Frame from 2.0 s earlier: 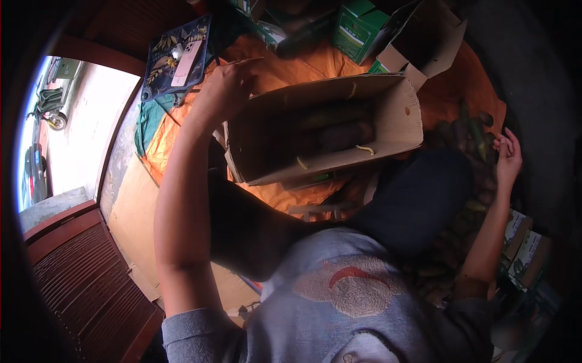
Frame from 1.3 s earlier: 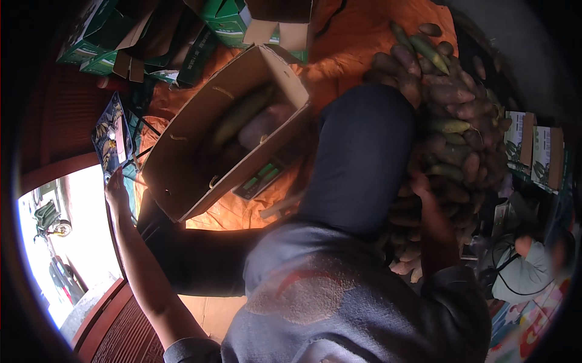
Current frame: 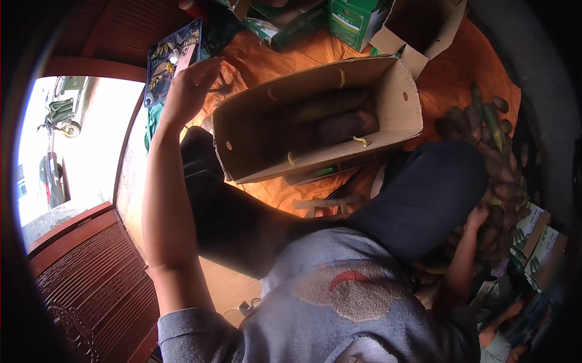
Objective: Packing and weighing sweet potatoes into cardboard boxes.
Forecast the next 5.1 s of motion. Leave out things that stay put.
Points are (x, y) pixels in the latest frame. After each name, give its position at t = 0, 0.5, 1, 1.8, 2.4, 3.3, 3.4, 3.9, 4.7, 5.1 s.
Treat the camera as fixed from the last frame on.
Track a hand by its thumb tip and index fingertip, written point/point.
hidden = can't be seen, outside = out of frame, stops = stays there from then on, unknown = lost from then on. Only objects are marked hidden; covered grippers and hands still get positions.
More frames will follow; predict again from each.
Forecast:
plump brown sweet potato: (482, 207) (405, 99) (294, 144) stops
long green sweet potato: hidden hidden hidden hidden hidden (458, 241) (461, 239) (481, 103) (341, 121) (341, 121)
left hand: (217, 70)/(219, 60) (251, 95)/(250, 83) (247, 97)/(254, 95) (195, 83)/(196, 73) (178, 90)/(181, 86) (185, 84)/(188, 78) (190, 82)/(193, 75) (249, 99)/(249, 85) (250, 99)/(252, 81) (259, 96)/(257, 78)
right hand: (475, 197)/(477, 197) (393, 122)/(398, 72) (279, 118)/(269, 107) (410, 231)/(406, 230) (452, 249)/(457, 245) (457, 241)/(469, 234) (462, 237)/(474, 231) (488, 129)/(502, 82) (507, 113)/(510, 92) (491, 195)/(494, 184)

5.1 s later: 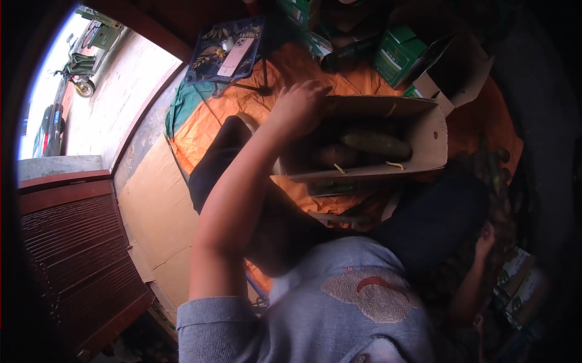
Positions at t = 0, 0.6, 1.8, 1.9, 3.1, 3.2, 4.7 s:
oblong grey-brown sweet potato: hidden hidden hidden hidden (504, 192) (492, 157) hidden
left hand: (331, 104)/(329, 89) (317, 99)/(321, 82) (291, 84)/(294, 74) (284, 73)/(284, 67) (317, 95)/(321, 82) (317, 96)/(320, 84) (301, 89)/(302, 80)
right hand: (484, 231)/(488, 221) (422, 261)/(421, 255) (396, 286)/(395, 283) (405, 291)/(404, 289) (500, 208)/(515, 198) (491, 174)/(503, 151) (432, 275)/(434, 269)

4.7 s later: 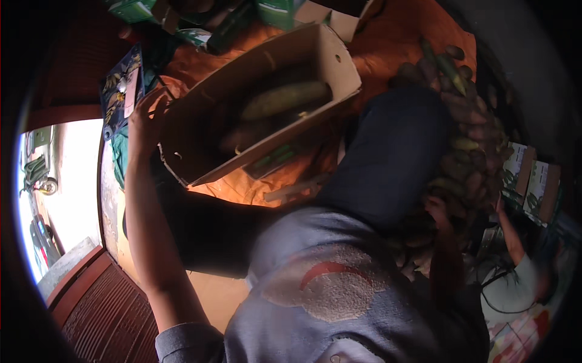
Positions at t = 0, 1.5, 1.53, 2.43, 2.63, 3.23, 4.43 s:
cardboard box with yellow rope handles: (259, 107) (236, 109) (244, 104) (67, 175) (79, 229) (183, 296) (121, 316)
cardboard box with raised flaps: (336, 13) (336, 13) (336, 13) (336, 13) (336, 13) (336, 13) outside
left hand: (162, 98)/(161, 87) (178, 93)/(179, 86) (182, 96)/(182, 96) (73, 162)/(72, 162) (85, 227)/(85, 230) (162, 303)/(163, 300) (140, 64)/(129, 44)
right hand: (425, 202)/(425, 196) (342, 113)/(334, 101) (342, 110)/(338, 102) (106, 84)/(104, 87) (99, 167)/(101, 167) (204, 291)/(207, 287) outside

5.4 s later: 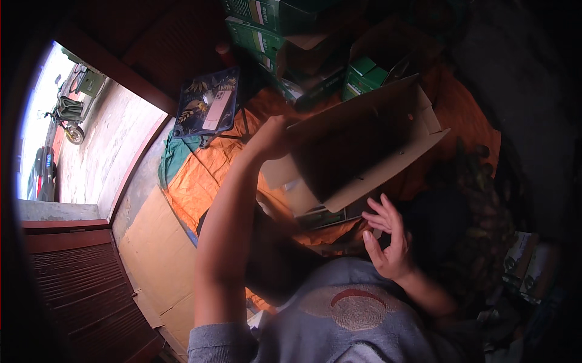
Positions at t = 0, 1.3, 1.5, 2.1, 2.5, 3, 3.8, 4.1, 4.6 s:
cardboard box with raised flaps: (355, 150) (336, 166) (338, 166) (338, 166) (338, 166) (338, 166) (338, 166) (334, 177) (340, 181)
large brown sweet potato: hidden hidden hidden (450, 194) (452, 193) (455, 193) (430, 115) (315, 183) (311, 197)
left hand: (301, 139)/(300, 125) (266, 152)/(263, 142) (262, 141)/(264, 126) (191, 123)/(199, 117) (191, 136)/(189, 127) (196, 132)/(193, 125) (293, 125)/(289, 116) (293, 137)/(295, 134) (290, 139)/(295, 136)
right hand: (371, 226)/(389, 192) (402, 194)/(403, 183) (444, 192)/(449, 179) (439, 225)/(442, 218) (446, 204)/(453, 208) (451, 196)/(451, 194) (452, 154)/(426, 105) (332, 194)/(324, 165) (316, 201)/(310, 188)

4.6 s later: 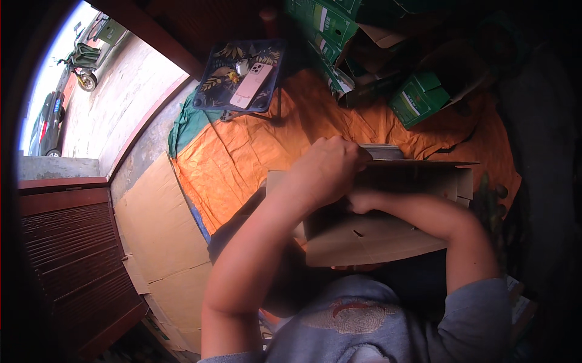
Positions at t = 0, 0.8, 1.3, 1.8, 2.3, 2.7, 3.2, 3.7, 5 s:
cardboard box with raised flaps: (382, 209) (384, 200) (384, 200) (384, 200) (384, 200) (376, 206) (379, 207) (388, 199) (388, 199)
dark brown sweet potato: (462, 214) (462, 214) (456, 210) (447, 212) (486, 194) (471, 208) (363, 196) hidden hidden
left hand: (356, 167)/(361, 163) (336, 125)/(335, 118) (299, 108)/(290, 97) (293, 108)/(284, 99) (342, 121)/(346, 110) (371, 165)/(367, 150) (365, 170)/(360, 169) (366, 166)/(368, 157) (281, 108)/(279, 94)
right hand: (344, 212)/(340, 196) (487, 228)/(487, 224) (452, 220)/(462, 212) (449, 218)/(454, 207) (481, 199)/(488, 191) (467, 230)/(476, 180) (373, 199)/(367, 178) (526, 189)/(532, 172) (452, 242)/(458, 238)

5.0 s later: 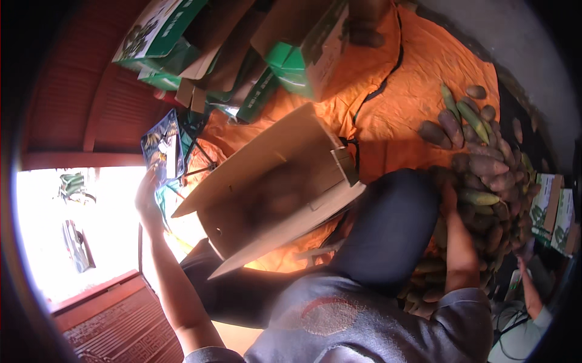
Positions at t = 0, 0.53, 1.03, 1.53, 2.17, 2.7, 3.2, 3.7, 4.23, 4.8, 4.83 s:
cardboard box with raised flaps: (271, 191) (277, 196) (276, 201) (276, 195) (276, 195) (276, 195) (276, 195) (274, 205) (276, 204) (273, 191) (273, 191)
long green sweet potato: (442, 179) (437, 101) (313, 199) (307, 191) stops
tapered grey-green sweet potato: hidden hidden hidden hidden hidden (426, 193) (469, 135) (312, 179) (287, 170) stops
left hand: (150, 183)/(151, 172) (190, 187)/(192, 178) (190, 195)/(192, 189) (181, 188)/(191, 183) (150, 178)/(161, 167) (151, 180)/(160, 171) (162, 179)/(174, 168) (196, 193)/(198, 185) (196, 194)/(197, 188) (158, 174)/(158, 157) (155, 178)/(155, 162)
right hand: (438, 185)/(442, 177) (404, 171)/(414, 31) (288, 203)/(274, 201) (415, 59)/(402, 35) (436, 187)/(438, 176) (422, 192)/(425, 180) (481, 140)/(488, 129) (232, 249)/(198, 197) (229, 180)/(209, 161) (424, 198)/(424, 193) (417, 203)/(417, 198)

